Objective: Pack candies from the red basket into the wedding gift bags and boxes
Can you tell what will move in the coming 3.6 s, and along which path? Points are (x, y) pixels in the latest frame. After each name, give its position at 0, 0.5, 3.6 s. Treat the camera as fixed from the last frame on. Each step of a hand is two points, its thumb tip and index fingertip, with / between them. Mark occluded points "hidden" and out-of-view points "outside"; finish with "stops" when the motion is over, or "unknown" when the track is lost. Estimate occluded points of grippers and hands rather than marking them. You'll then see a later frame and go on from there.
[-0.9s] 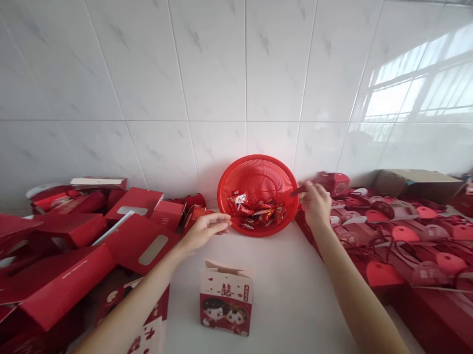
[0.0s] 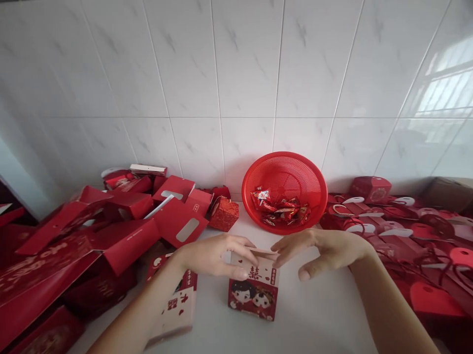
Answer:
open wedding gift bag with cartoon couple: (253, 286) (262, 277) (270, 258)
left hand: (251, 281)/(263, 271) (268, 244)/(276, 246) unknown
right hand: (302, 284)/(276, 273) (299, 283)/(275, 254) (308, 253)/(296, 235)

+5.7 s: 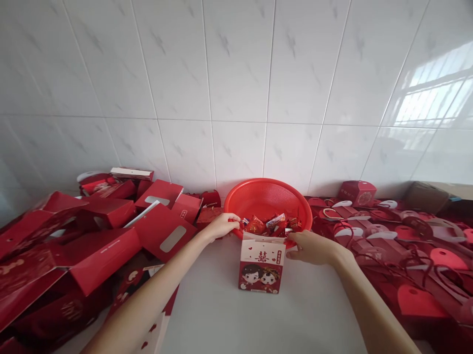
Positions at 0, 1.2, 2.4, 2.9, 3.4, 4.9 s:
open wedding gift bag with cartoon couple: (262, 265) (262, 265) (260, 271) (261, 270) (261, 268) (267, 277)
stack of flat wedding gift bags: (146, 310) (146, 310) (146, 310) (149, 286) (141, 290) (141, 290)
left hand: (239, 227)/(242, 225) (264, 243)/(266, 239) (183, 268)/(184, 254) (191, 287)/(214, 270) (231, 239)/(235, 243) (268, 246)/(274, 239)
right hand: (289, 254)/(289, 252) (268, 228)/(270, 240) (272, 224)/(267, 223) (271, 242)/(266, 236) (269, 244)/(262, 246) (275, 217)/(272, 214)

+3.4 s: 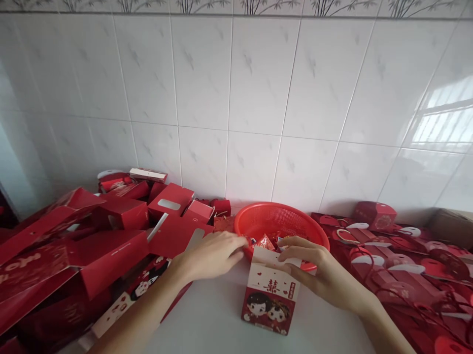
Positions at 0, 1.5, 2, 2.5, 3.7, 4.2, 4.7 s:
open wedding gift bag with cartoon couple: (271, 292) (278, 300) stops
left hand: (242, 254)/(245, 259) (277, 265)/(284, 258) unknown
right hand: (284, 265)/(276, 267) (286, 233)/(282, 230) (282, 243)/(280, 240) (283, 234)/(280, 238) (290, 225)/(290, 228) (287, 228)/(287, 232) (286, 227)/(287, 234)

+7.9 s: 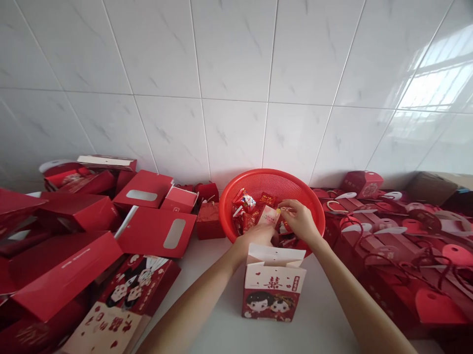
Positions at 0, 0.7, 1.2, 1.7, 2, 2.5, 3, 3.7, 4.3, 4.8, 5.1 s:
bunch of wrapped candies: hidden (275, 209) (274, 210) (272, 217) (277, 212) (282, 206) (298, 205) stops
left hand: (278, 252)/(279, 252) (271, 202)/(272, 206) (274, 200)/(274, 202) (279, 205)/(279, 212) (276, 202)/(278, 205) (279, 208)/(283, 205) (289, 230)/(294, 227) (268, 216)/(271, 216) (271, 237)/(274, 230) (276, 212)/(275, 209) (280, 216)/(284, 209)
right hand: (283, 211)/(276, 208) (280, 203)/(278, 206) (277, 207)/(277, 205) (270, 219)/(266, 216) (274, 212)/(277, 215) (284, 198)/(281, 204) (297, 192)/(299, 196) stops

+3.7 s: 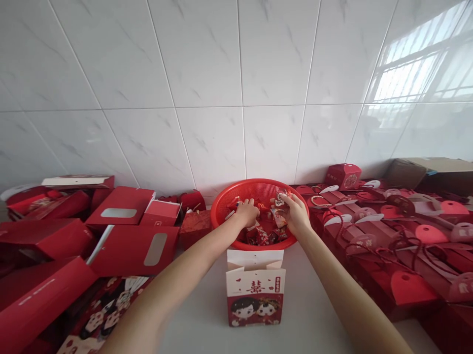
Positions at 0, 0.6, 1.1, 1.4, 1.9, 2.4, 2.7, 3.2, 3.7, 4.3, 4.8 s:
left hand: (254, 219)/(259, 218) (258, 240)/(261, 232) (262, 214)/(260, 211) (266, 218)/(269, 210) (254, 234)/(263, 229) (259, 243)/(273, 238) (257, 222)/(269, 219) (275, 241)/(278, 242) (280, 235)/(280, 230) (268, 210)/(273, 209) (275, 193)/(274, 186)

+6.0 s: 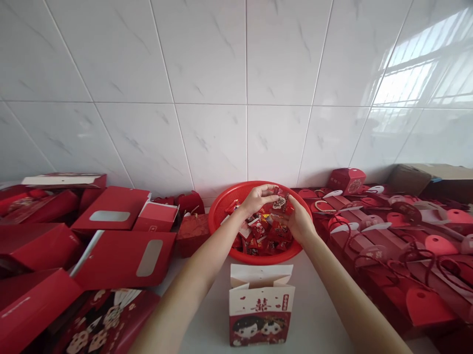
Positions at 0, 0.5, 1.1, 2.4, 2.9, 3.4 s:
bunch of wrapped candies: (281, 205) (278, 203) (291, 212) (291, 211) stops
left hand: (282, 198)/(280, 190) (285, 205)/(282, 196) (277, 253)/(280, 255) (277, 202)/(279, 205) (272, 204)/(277, 204) (281, 231)/(282, 230)
right hand: (284, 194)/(282, 195) (279, 198)/(279, 199) (287, 200)/(289, 200) (288, 199)/(289, 199) (290, 199)/(292, 199) (293, 199)/(294, 199)

